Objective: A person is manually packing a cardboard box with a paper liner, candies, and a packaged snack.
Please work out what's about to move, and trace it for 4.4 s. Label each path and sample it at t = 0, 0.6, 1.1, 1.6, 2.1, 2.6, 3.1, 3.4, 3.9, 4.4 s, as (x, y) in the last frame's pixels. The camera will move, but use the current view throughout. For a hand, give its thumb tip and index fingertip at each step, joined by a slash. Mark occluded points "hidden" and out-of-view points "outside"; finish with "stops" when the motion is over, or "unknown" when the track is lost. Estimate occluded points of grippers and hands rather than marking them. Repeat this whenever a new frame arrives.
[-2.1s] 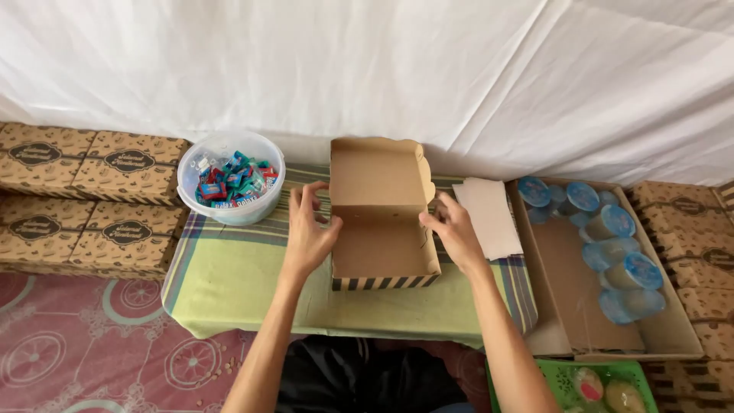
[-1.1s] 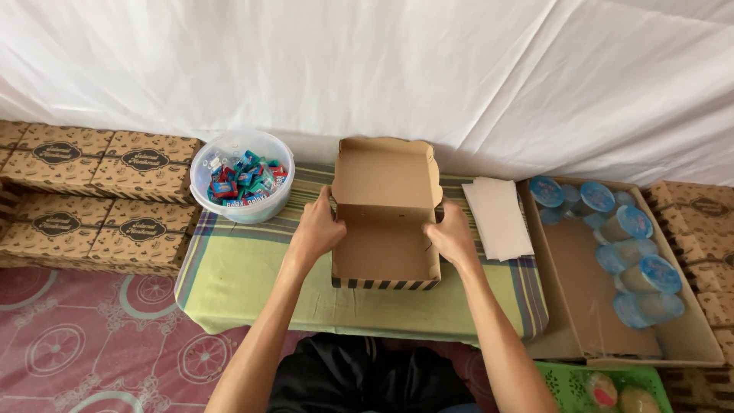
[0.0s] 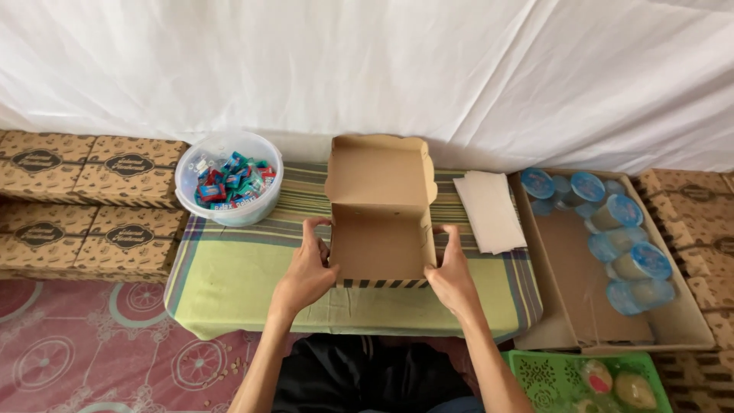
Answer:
white paper liner: (491, 212) (496, 216) (499, 208) (417, 233) (401, 243) (415, 224) (416, 215) (411, 205) (414, 204) (388, 204)
left hand: (330, 266)/(329, 224) (345, 256)/(337, 229) (324, 254)/(324, 229) (418, 274)/(391, 226) (395, 259)/(397, 223) (385, 233)/(387, 208) (389, 228)/(349, 189) (413, 243)/(395, 229) (379, 228)/(372, 209) (376, 214)/(347, 178)
right hand: (427, 265)/(432, 225) (495, 246)/(516, 234) (520, 236)/(545, 224) (406, 302)/(411, 309) (472, 251)/(458, 221) (435, 253)/(454, 212) (430, 246)/(455, 209) (425, 232)/(432, 216) (433, 238)/(422, 212) (437, 218)/(428, 212)

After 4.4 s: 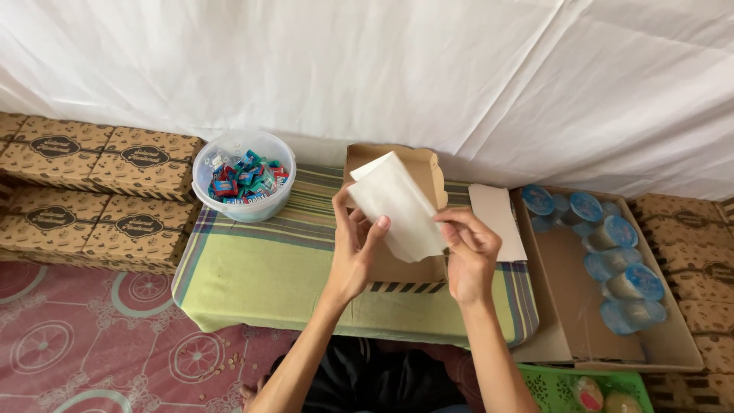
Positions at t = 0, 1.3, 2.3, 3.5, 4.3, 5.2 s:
white paper liner: (397, 208) (404, 222) (388, 214) (399, 245) (386, 247) (384, 248)
left hand: (386, 216)/(359, 182) (377, 224)/(354, 200) (376, 234)/(325, 196) (426, 304)/(405, 255) (394, 288)/(380, 274) (398, 290)/(382, 279)
right hand: (443, 224)/(434, 218) (442, 225)/(453, 227) (430, 216)/(441, 192) (401, 219)/(377, 196) (412, 219)/(387, 198) (410, 220)/(411, 180)

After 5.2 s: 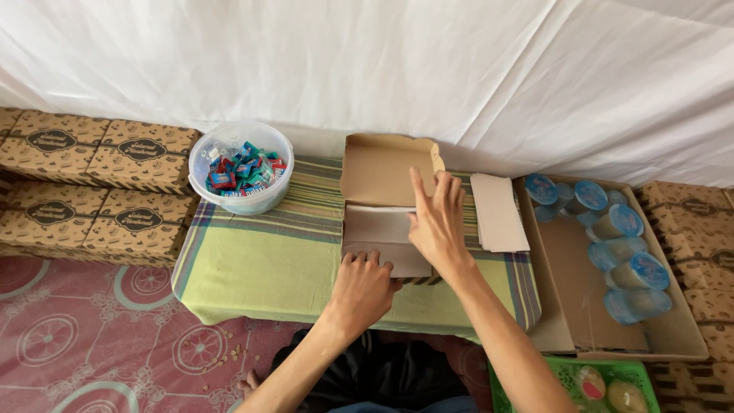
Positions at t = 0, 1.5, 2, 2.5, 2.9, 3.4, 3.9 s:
left hand: (399, 283)/(383, 273) (364, 204)/(364, 198) (351, 200)/(366, 183) (339, 212)/(355, 183) (338, 214)/(349, 165) (330, 204)/(310, 164) (252, 191)/(263, 177)
right hand: (412, 214)/(413, 172) (424, 215)/(454, 174) (434, 218)/(448, 183) (431, 222)/(436, 224) (429, 220)/(436, 226) (435, 212)/(443, 203) (465, 236)/(453, 230)

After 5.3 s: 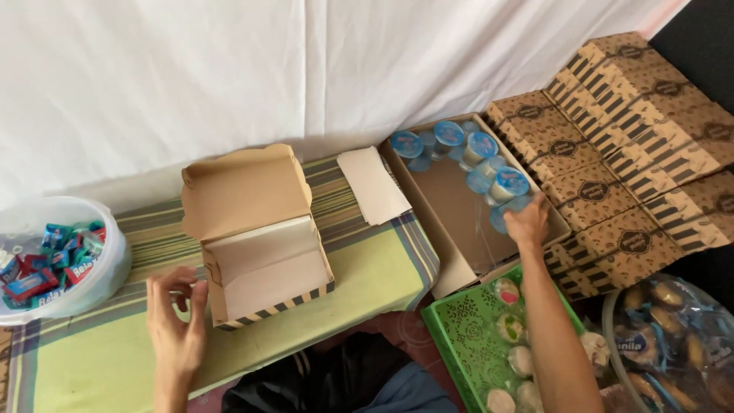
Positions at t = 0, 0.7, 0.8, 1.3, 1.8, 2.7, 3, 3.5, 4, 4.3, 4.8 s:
sealed water cup with blue lid: (513, 215) (465, 220) (442, 224) (279, 246) (238, 289) (250, 283) stops
left hand: (203, 285)/(193, 278) (203, 289)/(197, 273) (206, 288)/(201, 273) (198, 288)/(208, 274) (199, 290)/(205, 274) (109, 271)/(108, 261) (99, 269)/(97, 253) (73, 261)/(63, 255) (64, 258)/(73, 231) (58, 236)/(81, 214) (77, 236)/(67, 217)
right hand: (508, 210)/(541, 192) (463, 228)/(488, 174) (447, 229)/(450, 178) (258, 243)/(272, 207) (207, 278)/(235, 279) (351, 218)/(350, 214) (356, 228)/(347, 229) (347, 233)/(342, 233) stops

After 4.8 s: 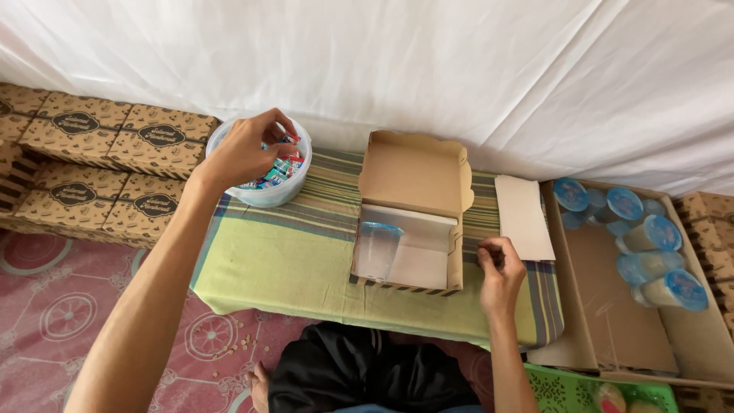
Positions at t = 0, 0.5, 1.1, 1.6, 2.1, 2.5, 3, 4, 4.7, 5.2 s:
wrapped cupcake with pink top: (609, 398) (609, 398) (609, 398) (625, 395) (642, 404) (617, 348) (430, 245) (425, 274) stops
left hand: (293, 152)/(293, 135) (298, 156)/(294, 143) (274, 167)/(275, 161) unknown
right hand: (480, 250)/(477, 247) (481, 249)/(477, 245) (571, 284)/(577, 275) outside (618, 397)/(650, 397) (647, 373)/(614, 322) (425, 266)/(426, 229) (583, 294)/(585, 281) outside outside

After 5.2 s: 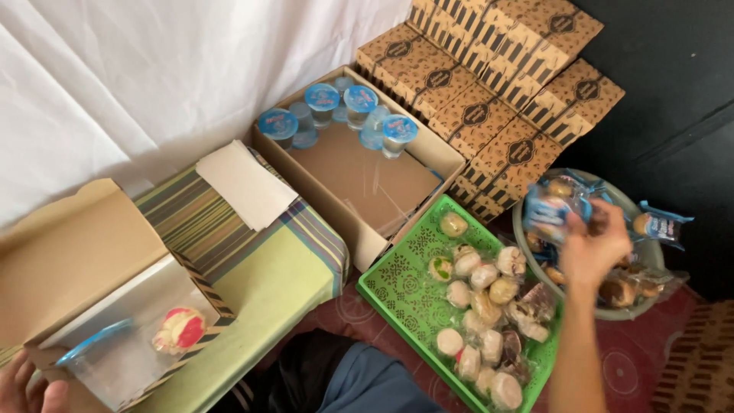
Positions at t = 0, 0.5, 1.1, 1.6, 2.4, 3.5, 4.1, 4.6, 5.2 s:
wrapped cupcake with pink top: (181, 329) (181, 329) (181, 329) (181, 329) (198, 330) (199, 334) (180, 344) stops
Susu Vanila bun in blue wrapper: (553, 213) (244, 260) (118, 325) (110, 329) (113, 308) (138, 322) stops
left hand: (57, 387)/(24, 351) (84, 391)/(52, 367) (112, 355)/(76, 333) (57, 324)/(78, 323) (223, 343)/(183, 323) (199, 361)/(182, 336) (175, 373)/(141, 342) outside outside
right hand: (571, 214)/(585, 200) (272, 247)/(270, 213) (121, 346)/(115, 285) (95, 321)/(90, 293) (121, 300)/(116, 270) (155, 307)/(131, 315) (160, 293)/(148, 277) (195, 268)/(189, 267) (201, 269)/(196, 273)

